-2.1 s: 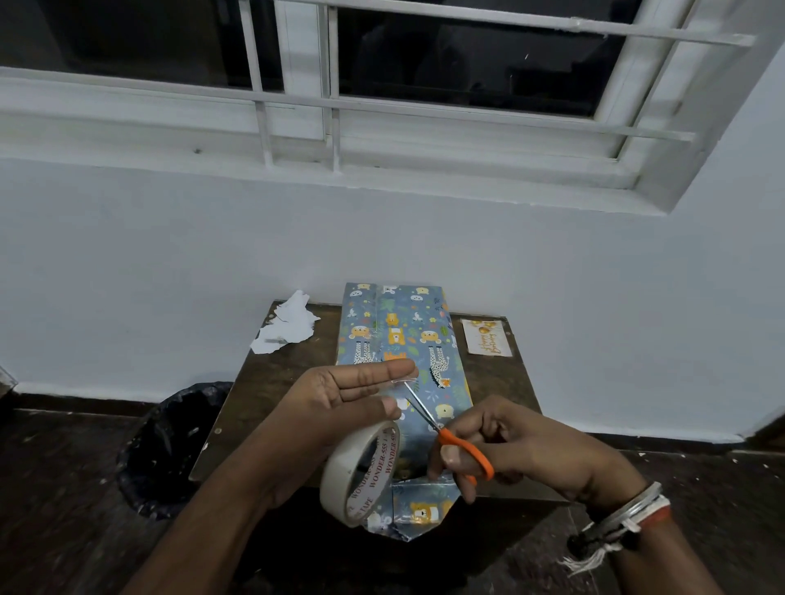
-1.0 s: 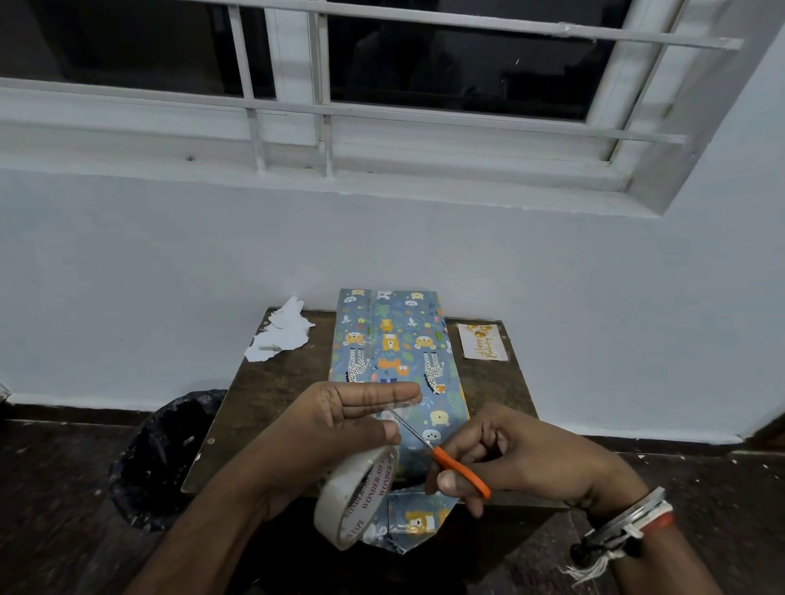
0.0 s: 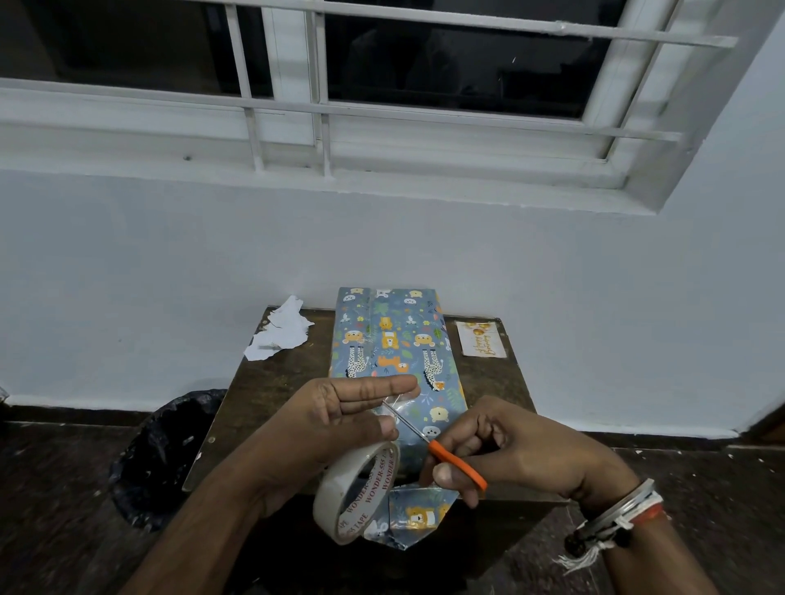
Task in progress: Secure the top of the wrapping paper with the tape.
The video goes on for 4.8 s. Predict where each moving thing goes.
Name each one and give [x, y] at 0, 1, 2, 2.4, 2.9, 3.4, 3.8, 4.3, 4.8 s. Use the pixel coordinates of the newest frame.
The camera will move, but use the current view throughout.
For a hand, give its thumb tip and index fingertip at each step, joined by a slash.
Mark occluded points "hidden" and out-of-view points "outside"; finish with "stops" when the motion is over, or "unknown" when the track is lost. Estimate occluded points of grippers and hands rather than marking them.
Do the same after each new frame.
clear tape roll: [356, 491] [334, 499] [313, 542] [313, 591] outside outside outside outside hidden
orange-handled scissors: [438, 449] [447, 410] [418, 391] stops
left hand: [395, 432]/[416, 390] [379, 439]/[394, 367] [364, 474]/[364, 350] [363, 516]/[369, 381] [341, 535]/[348, 446] [347, 513]/[358, 435] [347, 519]/[368, 440] [333, 527]/[397, 490] [344, 542]/[388, 456]
right hand: [436, 470]/[428, 475] [431, 430]/[441, 405] [376, 396]/[373, 393] [401, 415]/[398, 420] [411, 591]/[413, 509] [411, 554]/[371, 505] [414, 540]/[383, 482] [407, 485]/[408, 437] [414, 465]/[446, 409]

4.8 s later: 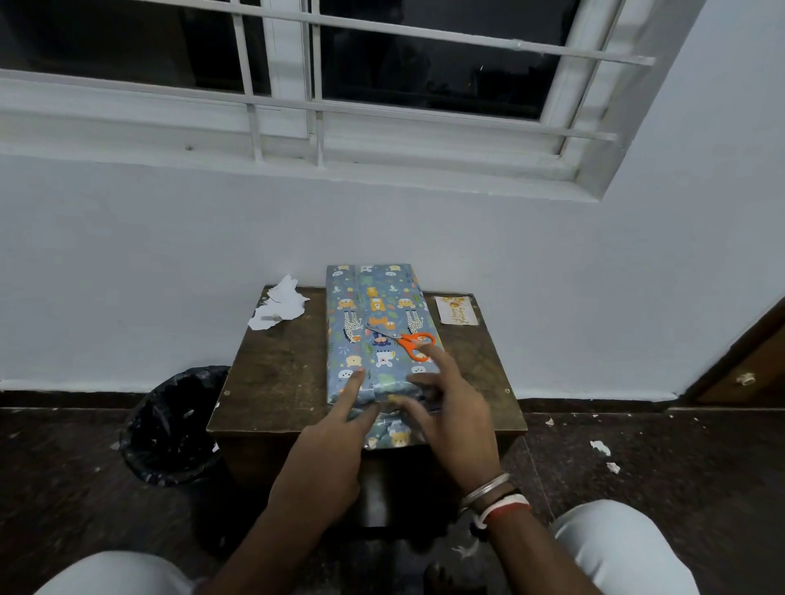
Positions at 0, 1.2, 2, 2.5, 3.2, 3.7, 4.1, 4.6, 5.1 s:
clear tape roll: hidden [290, 494] [294, 496] [292, 494] [292, 491] [368, 474] [380, 450] [384, 457] [380, 467]
left hand: [348, 458]/[381, 392] [355, 446]/[382, 402] [362, 441]/[383, 394] [362, 436]/[382, 391] [363, 446]/[391, 388] [386, 419]/[375, 384] [396, 408]/[398, 384] [407, 414]/[392, 387] [411, 414]/[385, 373]
right hand: [403, 396]/[428, 346] [398, 407]/[411, 370] [406, 408]/[408, 404] [399, 396]/[421, 382] [403, 400]/[413, 368] [414, 369]/[411, 346] [388, 400]/[387, 404] [398, 383]/[398, 387] [405, 378]/[407, 383]

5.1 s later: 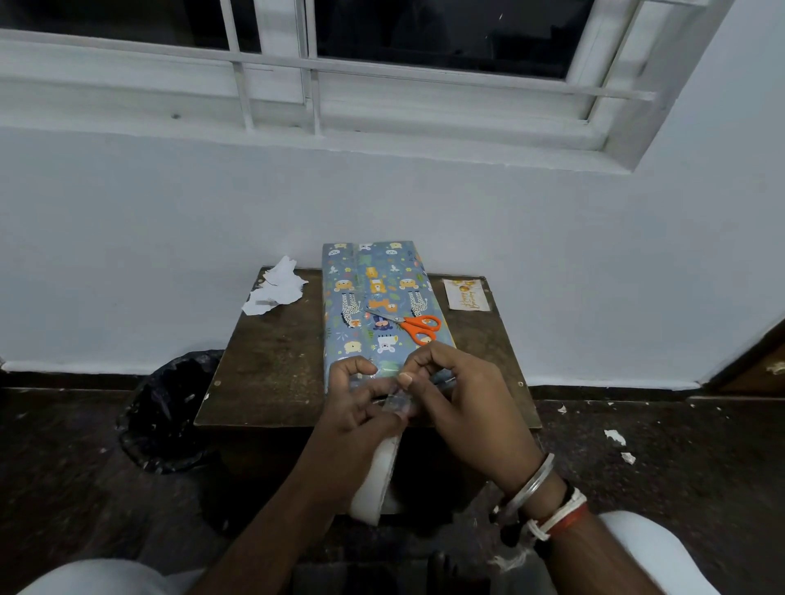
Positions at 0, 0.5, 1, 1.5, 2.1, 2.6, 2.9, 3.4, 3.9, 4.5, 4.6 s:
clear tape roll: [375, 476] [370, 470] [355, 464] [349, 458] [342, 456] [346, 468] [345, 469] [334, 483] [317, 460] [307, 486] [306, 491]
orange-handled scissors: [408, 325] [408, 325] [408, 325] [416, 331] [438, 405] [430, 424] [430, 425] [426, 433] [430, 333] [411, 335] [411, 335]
left hand: [411, 417]/[383, 369] [395, 413]/[371, 369] [387, 399]/[379, 343] [382, 399]/[392, 347] [375, 396]/[391, 353] [385, 415]/[406, 371] [385, 415]/[408, 373] [382, 427]/[407, 368] [359, 403]/[363, 324] [356, 429]/[372, 346] [354, 432]/[369, 348]
right hand: [406, 375]/[408, 381] [398, 374]/[404, 375] [418, 330]/[417, 310] [422, 344]/[428, 321] [432, 423]/[434, 440] [430, 443]/[425, 452] [431, 447]/[428, 454] [426, 463]/[419, 459] [429, 350]/[441, 351] [373, 368]/[367, 361] [374, 368]/[370, 367]

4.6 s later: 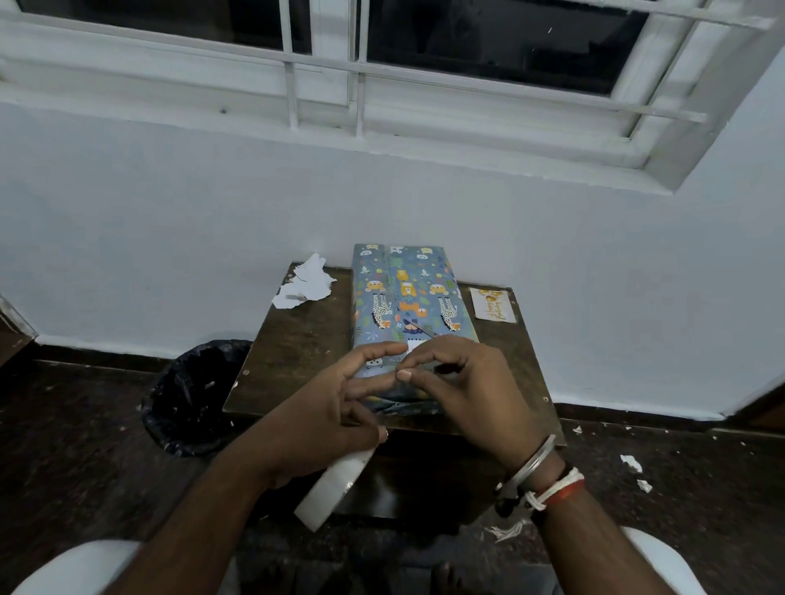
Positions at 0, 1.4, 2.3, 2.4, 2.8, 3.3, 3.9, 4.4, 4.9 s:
clear tape roll: [335, 486] [309, 480] [361, 471] [372, 467] [390, 462] [402, 459] [399, 455] [389, 451] [377, 450]
orange-handled scissors: [434, 340] [434, 340] [434, 340] [434, 340] [434, 340] [434, 340] [434, 340] [443, 339] [458, 374]
left hand: [383, 432]/[404, 350] [345, 425]/[383, 371] [396, 411]/[392, 360] [405, 406]/[394, 362] [418, 411]/[414, 377] [435, 408]/[426, 371] [424, 405]/[407, 351] [422, 395]/[419, 332] [410, 397]/[424, 349]
right hand: [407, 370]/[403, 369] [399, 401]/[428, 379] [412, 386]/[404, 394] [405, 397]/[394, 399] [419, 392]/[415, 395] [440, 373]/[439, 376] [432, 366]/[444, 368] [455, 348]/[455, 323] [450, 403]/[461, 403]

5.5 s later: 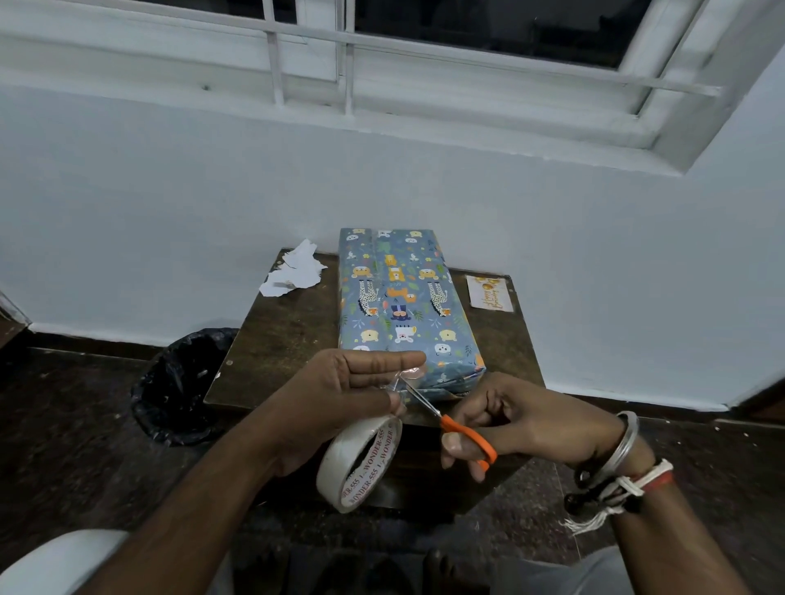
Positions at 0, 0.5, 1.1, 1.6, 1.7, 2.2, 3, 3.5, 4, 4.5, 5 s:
clear tape roll: [359, 462] [354, 468] [352, 469] [345, 463] [343, 464] [342, 461] [362, 465] [356, 474] [354, 468] [343, 473] [350, 472]
orange-handled scissors: [446, 423] [448, 427] [450, 429] [438, 423] [439, 419] [443, 336] [427, 337] stops
left hand: [393, 406]/[420, 365] [391, 412]/[421, 370] [390, 416]/[421, 370] [384, 411]/[414, 344] [383, 411]/[412, 337] [382, 407]/[396, 306] [398, 407]/[406, 302] [391, 419]/[428, 336] [385, 409]/[431, 350] [378, 418]/[423, 360] [384, 420]/[411, 354]
right hand: [446, 440]/[448, 460] [447, 451]/[447, 461] [450, 453]/[450, 464] [438, 453]/[436, 431] [441, 447]/[439, 416] [456, 337]/[456, 336] [423, 342]/[421, 339] [464, 386]/[481, 367] [449, 407]/[470, 379] [449, 391]/[462, 346] [468, 388]/[468, 350]

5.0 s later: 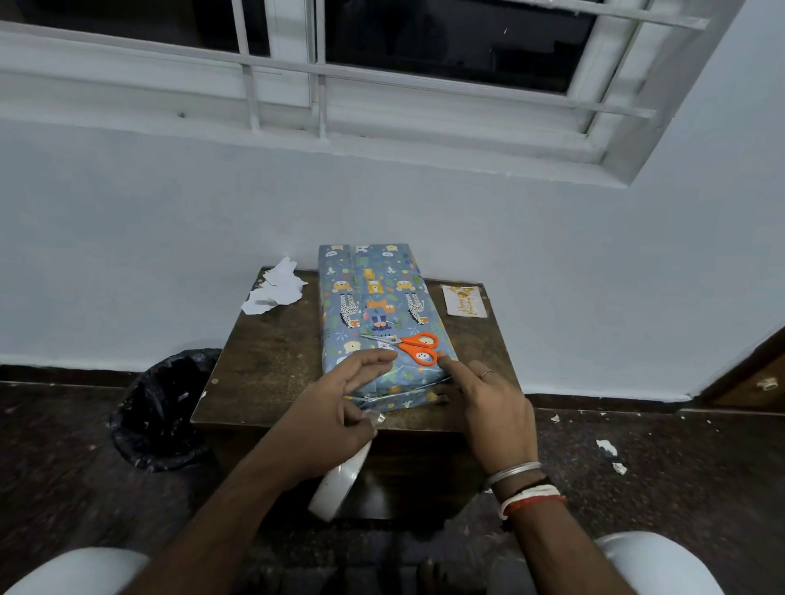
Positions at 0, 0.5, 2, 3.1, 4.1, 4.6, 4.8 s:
clear tape roll: [340, 477] [342, 474] [358, 460] [333, 450] [330, 465] [311, 465] [297, 463]
orange-handled scissors: [407, 345] [407, 345] [407, 345] [425, 405] [417, 424] [403, 419] [425, 391]
left hand: [369, 425]/[393, 361] [372, 410]/[371, 363] [385, 410]/[372, 348] [363, 397]/[380, 354] [367, 414]/[392, 368] [350, 416]/[375, 354] [342, 415]/[357, 340]
right hand: [448, 390]/[446, 355] [372, 396]/[366, 390] [393, 358]/[410, 347] [421, 425]/[418, 442] [416, 447]/[418, 455] [407, 449]/[408, 425] [416, 401]/[425, 375]

